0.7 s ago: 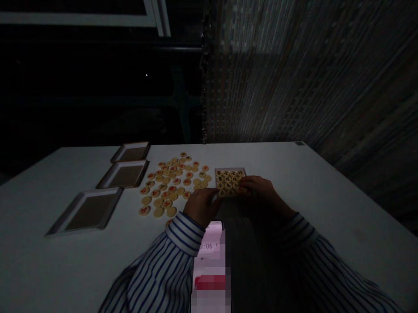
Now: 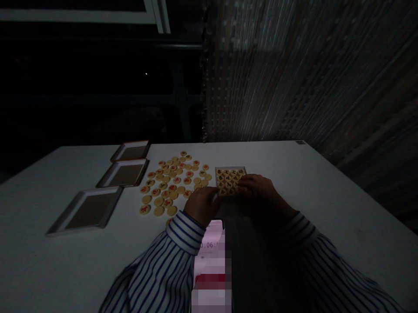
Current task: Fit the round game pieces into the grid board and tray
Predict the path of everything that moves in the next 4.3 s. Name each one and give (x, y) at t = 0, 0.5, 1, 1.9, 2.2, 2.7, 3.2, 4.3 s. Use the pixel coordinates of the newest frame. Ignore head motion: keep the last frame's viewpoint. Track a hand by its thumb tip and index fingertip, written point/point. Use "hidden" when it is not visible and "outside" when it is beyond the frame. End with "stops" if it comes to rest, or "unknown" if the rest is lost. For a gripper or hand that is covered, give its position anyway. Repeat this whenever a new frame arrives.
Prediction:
left hand: (220, 197)/(219, 190) (220, 197)/(219, 191) (220, 197)/(219, 191) (220, 197)/(220, 191) (213, 189)/(214, 184) (202, 180)/(202, 177) (172, 178)/(172, 174) (169, 226)/(168, 215)
right hand: (242, 190)/(238, 185) (242, 192)/(239, 188) (242, 191)/(238, 187) (242, 191)/(239, 187) (256, 180)/(251, 173) (261, 177)/(255, 172) (258, 177)/(251, 174) (193, 212)/(188, 207)

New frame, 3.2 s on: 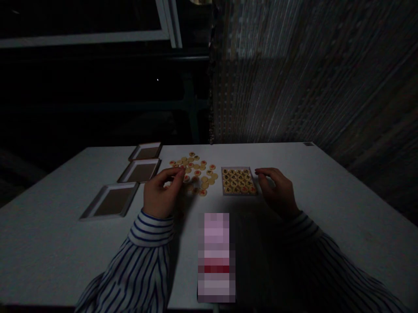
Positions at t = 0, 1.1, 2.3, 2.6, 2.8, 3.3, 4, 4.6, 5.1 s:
round wooden game piece with red character: (178, 214) (178, 214) (180, 215) (180, 213) (179, 213) (183, 208) (198, 193) (211, 186) (218, 178)
left hand: (183, 174)/(183, 171) (179, 217)/(178, 208) (180, 219)/(180, 210) (180, 218)/(180, 208) (180, 217)/(181, 206) (183, 213)/(183, 204) (199, 198)/(199, 189) (211, 191)/(211, 183) (218, 182)/(218, 174)
right hand: (261, 176)/(255, 172) (200, 205)/(196, 200) (203, 212)/(198, 206) (202, 212)/(198, 206) (203, 211)/(198, 205) (209, 205)/(205, 200) (227, 188)/(223, 186) (234, 183)/(229, 180) (239, 179)/(235, 177)

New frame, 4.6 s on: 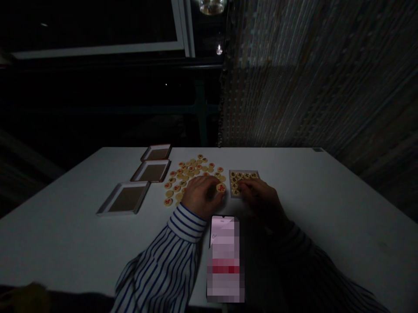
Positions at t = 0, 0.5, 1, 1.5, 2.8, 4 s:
round wooden game piece with red character: (221, 188) (228, 180) (231, 183) (232, 185) (235, 187) (243, 185)
left hand: (221, 192)/(221, 184) (228, 184)/(228, 177) (231, 187)/(231, 180) (236, 189)/(231, 182) (234, 184)/(234, 185) (230, 188)/(230, 186)
right hand: (243, 186)/(238, 183) (248, 182)/(244, 180) (250, 181)/(246, 179) (245, 185)/(241, 185) (236, 191)/(233, 187) (244, 189)/(243, 183)

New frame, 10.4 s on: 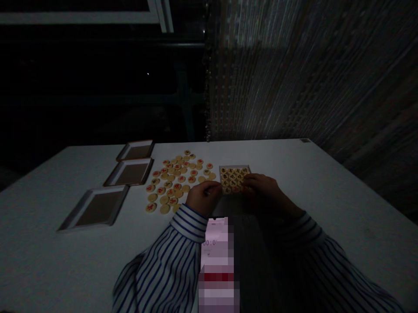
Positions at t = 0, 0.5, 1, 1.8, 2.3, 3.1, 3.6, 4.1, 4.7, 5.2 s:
round wooden game piece with red character: hidden hidden hidden (200, 194) (200, 194) (201, 195) (201, 192) (210, 190) (213, 189) (216, 188)
left hand: (220, 188)/(220, 187) (218, 185)/(218, 183) (199, 171)/(198, 171) (186, 175)/(185, 175) (202, 195)/(199, 188) (203, 198)/(200, 190) (203, 195)/(201, 187) (211, 193)/(211, 186) (220, 198)/(219, 189) (219, 191)/(217, 189)
right hand: (245, 189)/(242, 185) (253, 180)/(249, 176) (265, 172)/(260, 169) (257, 173)/(254, 171) (227, 179)/(226, 182) (230, 183)/(231, 188) (231, 182)/(229, 183) (231, 184)/(229, 189) (224, 192)/(220, 193) (226, 191)/(220, 192)

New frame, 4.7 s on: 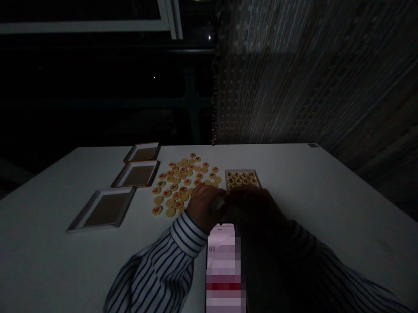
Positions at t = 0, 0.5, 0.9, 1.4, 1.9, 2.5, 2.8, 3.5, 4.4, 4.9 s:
round wooden game piece with red character: (220, 193) (223, 192) (225, 192) (226, 191) (227, 191) (236, 186) (236, 189) (236, 192) hidden hidden
left hand: (226, 203)/(226, 194) (226, 196)/(223, 193) (225, 193)/(220, 190) (226, 195)/(226, 194) (228, 192)/(224, 193) (224, 195)/(221, 192) (224, 198)/(222, 194) (223, 198)/(222, 193) (223, 198)/(222, 193) (217, 192)/(215, 188)
right hand: (232, 197)/(227, 198) (233, 196)/(227, 197) (233, 196)/(229, 191) (234, 194)/(229, 191) (229, 196)/(227, 187) (238, 189)/(234, 183) (238, 192)/(236, 185) (238, 196)/(232, 188) (236, 195)/(231, 189) (238, 192)/(234, 185)

